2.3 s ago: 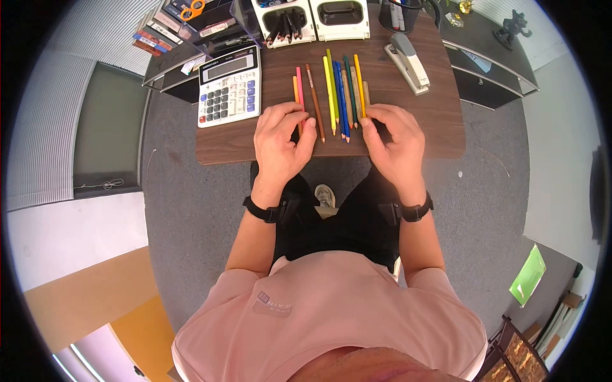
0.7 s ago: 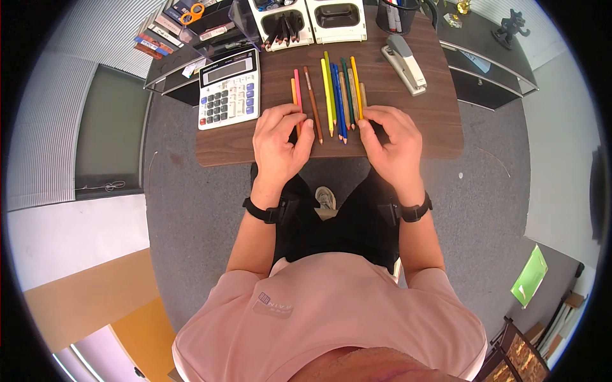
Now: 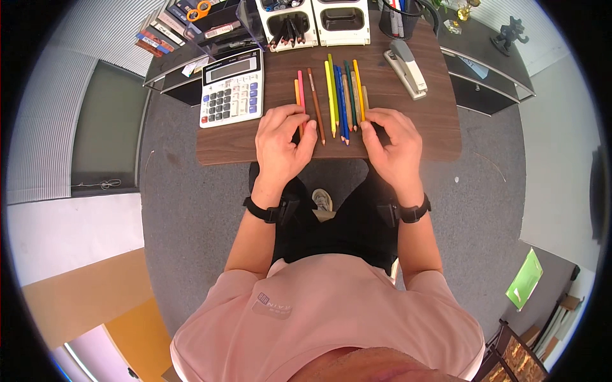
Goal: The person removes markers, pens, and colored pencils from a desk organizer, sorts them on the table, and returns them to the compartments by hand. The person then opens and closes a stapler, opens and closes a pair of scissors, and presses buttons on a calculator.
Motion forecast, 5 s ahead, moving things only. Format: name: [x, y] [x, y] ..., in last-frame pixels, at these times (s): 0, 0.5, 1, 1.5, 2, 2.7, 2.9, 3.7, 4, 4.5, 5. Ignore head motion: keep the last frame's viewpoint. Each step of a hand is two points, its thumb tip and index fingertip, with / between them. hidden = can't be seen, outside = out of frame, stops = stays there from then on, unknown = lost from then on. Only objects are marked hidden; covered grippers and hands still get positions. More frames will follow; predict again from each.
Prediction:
orange pencil: [297, 103] [297, 103] [297, 103] [297, 103] [297, 103] [297, 103] [297, 103] [301, 103] [303, 109] [309, 113] [312, 112]
pink pencil: [302, 103] [302, 103] [302, 103] [302, 103] [302, 103] [302, 103] [302, 103] [305, 104] [307, 107] [311, 107] [315, 105]
left hand: [310, 122]/[307, 118] [310, 122]/[306, 118] [310, 123]/[307, 118] [310, 122]/[307, 118] [310, 122]/[307, 118] [309, 123]/[306, 119] [308, 123]/[306, 119] [306, 123]/[306, 118] [307, 124]/[308, 117] [306, 126]/[311, 112] [312, 131]/[318, 114]

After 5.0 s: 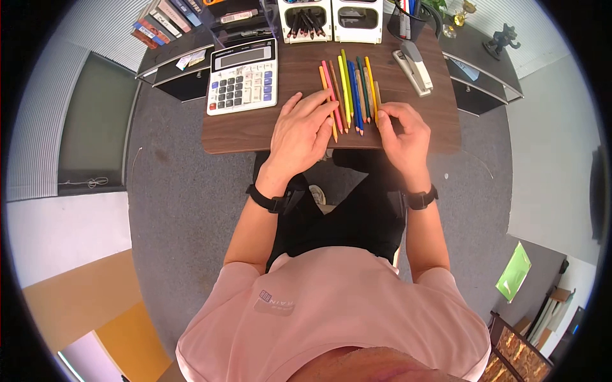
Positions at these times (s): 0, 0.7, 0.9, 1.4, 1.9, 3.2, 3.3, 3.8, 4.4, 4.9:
orange pencil: [328, 103] [325, 104] [323, 105] [322, 110] [321, 110] [326, 107] [328, 114] [331, 97] [398, 42] [361, 31]
pink pencil: [333, 96] [331, 98] [330, 100] [327, 101] [328, 101] [324, 96] [323, 97] hidden hidden [358, 29]
left hand: [330, 120]/[335, 105] [328, 120]/[331, 109] [326, 120]/[330, 109] [314, 109]/[320, 102] [315, 110]/[320, 102] [316, 115]/[312, 86] [318, 113]/[306, 79] [317, 114]/[321, 104] [313, 111]/[308, 87] [319, 117]/[317, 101]
right hand: [382, 113]/[383, 112] [385, 112]/[386, 108] [370, 121]/[371, 114] [334, 154]/[327, 134] [331, 151]/[324, 138] [327, 124]/[323, 111] [327, 123]/[325, 108] [329, 99]/[326, 93] [392, 50]/[393, 37] [354, 31]/[348, 21]

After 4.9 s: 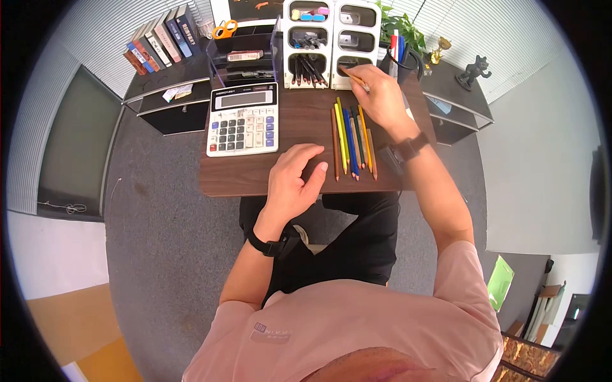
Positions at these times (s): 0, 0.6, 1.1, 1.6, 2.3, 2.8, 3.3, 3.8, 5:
orange pencil: [359, 81] [343, 74] stops
brown pencil: [335, 144] [335, 144] [335, 144] [335, 144] [337, 145] [336, 145] [335, 148] [327, 165] [328, 165]
neon yellow pencil: [341, 138] [341, 138] [341, 138] [341, 138] [343, 139] [340, 140] [338, 144] [331, 160] [332, 160]
left hand: [322, 165]/[320, 150] [324, 166]/[322, 152] [331, 171]/[330, 155] [334, 173]/[336, 157] [326, 154]/[343, 140] [327, 155]/[341, 143] [329, 156]/[338, 146] [320, 173]/[331, 162] [318, 166]/[320, 155]
right hand: [353, 81]/[348, 71] [361, 100]/[362, 79] [387, 145]/[386, 140] [387, 149]/[386, 144] stops

